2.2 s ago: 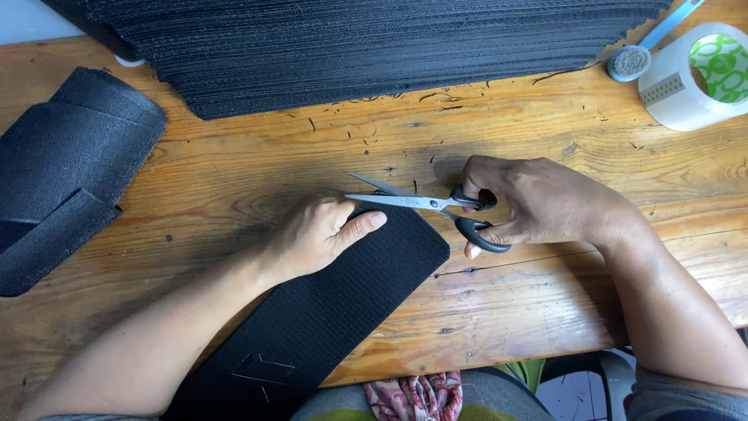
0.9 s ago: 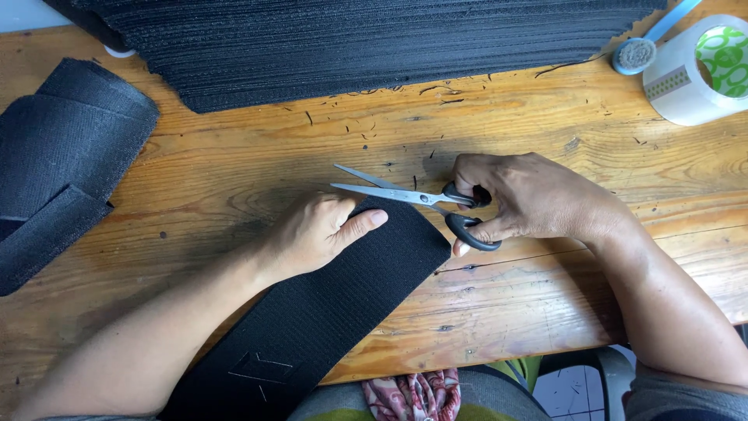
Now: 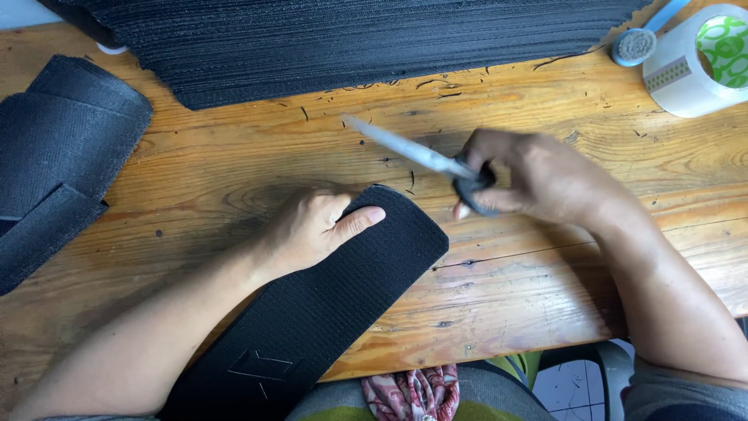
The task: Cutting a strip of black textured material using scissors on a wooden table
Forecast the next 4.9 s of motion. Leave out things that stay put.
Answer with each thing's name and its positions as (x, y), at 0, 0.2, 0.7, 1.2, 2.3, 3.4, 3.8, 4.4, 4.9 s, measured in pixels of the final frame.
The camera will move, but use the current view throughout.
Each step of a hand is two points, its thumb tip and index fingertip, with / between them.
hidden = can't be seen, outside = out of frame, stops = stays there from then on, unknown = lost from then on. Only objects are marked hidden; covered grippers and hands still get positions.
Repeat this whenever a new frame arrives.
black-handled scissors: (435, 161) (464, 143) (426, 190) (419, 187) stops
black textured strip with stitched rectangle: (311, 304) (311, 300) (307, 286) (305, 286) (304, 285) (303, 285) (303, 285) (303, 286) (309, 286)
left hand: (375, 215)/(333, 230) (370, 212)/(327, 226) (358, 193)/(308, 210) (355, 186)/(307, 215) (356, 190)/(309, 214) (352, 182)/(306, 215) (354, 182)/(308, 216) (358, 181)/(307, 217) (362, 183)/(311, 214)
right hand: (467, 206)/(473, 182) (493, 170)/(511, 133) (469, 191)/(480, 150) (420, 215)/(428, 231) (413, 214)/(415, 224) (414, 210)/(416, 226) (415, 212)/(419, 227) (415, 212)/(418, 228) (422, 206)/(425, 221)

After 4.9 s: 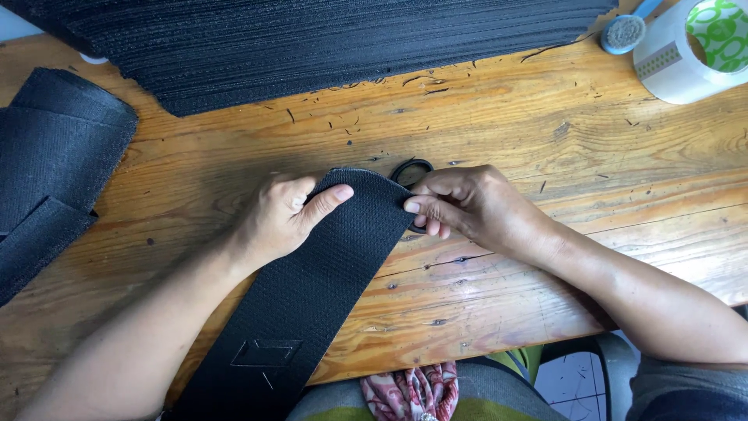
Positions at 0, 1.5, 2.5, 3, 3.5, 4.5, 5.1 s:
black-handled scissors: (407, 185) (407, 185) (425, 154) (426, 143) stops
left hand: (348, 184)/(299, 218) (346, 188)/(305, 217) (347, 183)/(302, 214) (345, 190)/(299, 209) (347, 185)/(307, 225) (341, 171)/(334, 202) (365, 176)/(329, 208)
right hand: (411, 206)/(414, 220) (413, 210)/(414, 213) (475, 169)/(483, 143) (414, 204)/(404, 186) (394, 211)/(422, 248) (392, 205)/(407, 240) (397, 203)/(411, 236)

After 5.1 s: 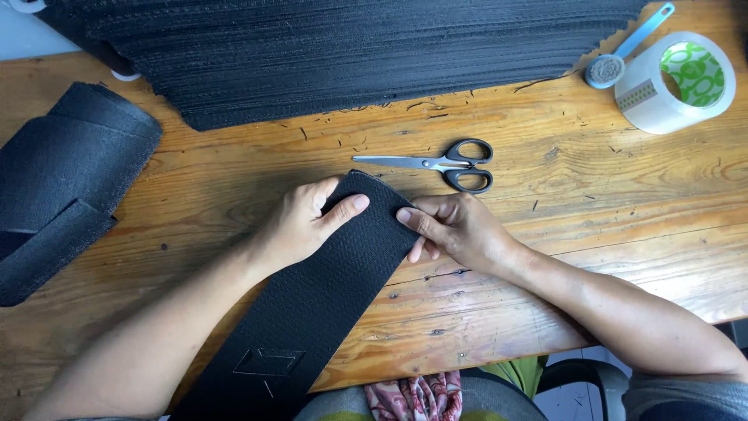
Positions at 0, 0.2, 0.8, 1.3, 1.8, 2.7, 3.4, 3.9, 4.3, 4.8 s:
left hand: (372, 189)/(337, 219) (370, 193)/(333, 220) (371, 196)/(328, 223) (364, 203)/(340, 211) (362, 206)/(347, 201) (366, 198)/(354, 192) (362, 199)/(348, 199) (366, 197)/(351, 204) (359, 203)/(347, 202) (358, 205)/(348, 193)

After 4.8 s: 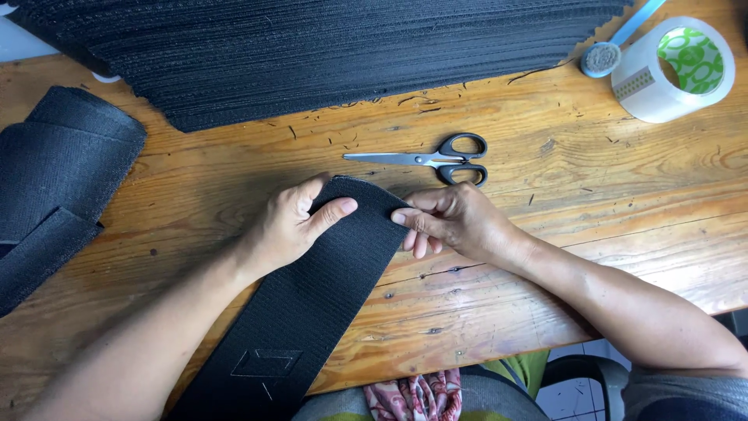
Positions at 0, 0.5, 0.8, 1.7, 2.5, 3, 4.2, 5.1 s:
black-handled scissors: (418, 159) (418, 159) (418, 159) (418, 159) (418, 159) (418, 159) (417, 156) (422, 192)
left hand: (349, 204)/(339, 192) (349, 206)/(338, 190) (348, 204)/(340, 197) (359, 195)/(313, 225) (361, 199)/(320, 225) (352, 203)/(310, 223) (351, 198)/(316, 221) (344, 208)/(341, 204)
right hand: (396, 218)/(401, 237) (397, 220)/(402, 238) (396, 219)/(403, 239) (397, 224)/(409, 247) (402, 221)/(409, 238) (410, 218)/(417, 236) (460, 176)/(469, 160) (444, 247)/(452, 204)

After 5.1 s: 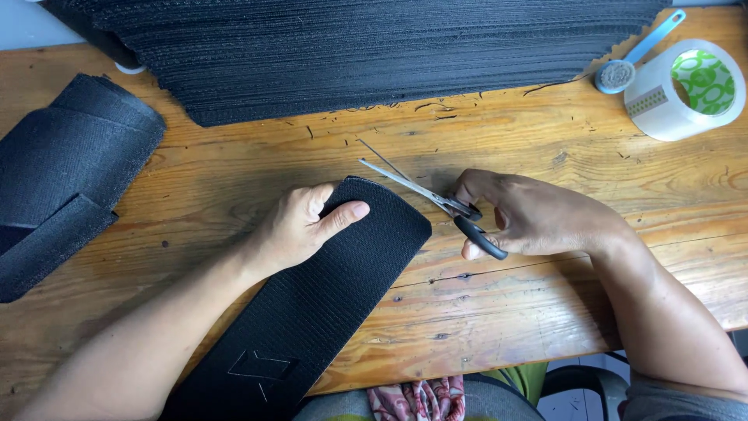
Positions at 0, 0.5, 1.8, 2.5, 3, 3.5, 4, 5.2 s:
black-handled scissors: (436, 199) (445, 200) (444, 144) (435, 142) (435, 148) (429, 180) (442, 191) (451, 150)
left hand: (358, 210)/(355, 206) (363, 210)/(349, 221) (367, 203)/(338, 219) (366, 200)/(327, 222) (368, 201)/(330, 222) (368, 203)/(327, 224) (364, 208)/(332, 224) (365, 208)/(343, 221)
right hand: (456, 254)/(464, 212) (473, 260)/(469, 220) (480, 169)/(493, 143) (454, 186)/(462, 162) (462, 176)/(482, 155) (436, 225)/(447, 204) (454, 236)/(461, 209) (477, 177)/(492, 148)

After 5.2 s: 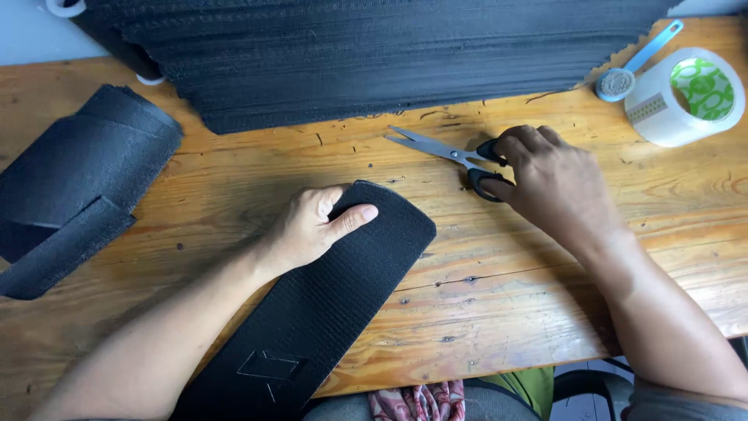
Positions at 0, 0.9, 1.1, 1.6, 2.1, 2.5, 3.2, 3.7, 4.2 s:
left hand: (370, 210)/(348, 223) (372, 210)/(358, 216) (386, 207)/(352, 225) (377, 207)/(359, 223) (354, 202)/(359, 219) (353, 196)/(355, 211) (354, 185)/(364, 205) (360, 185)/(357, 219) (375, 191)/(350, 228)
right hand: (479, 180)/(493, 152) (425, 220)/(425, 213) (406, 228)/(429, 261) (408, 225)/(434, 263) stops

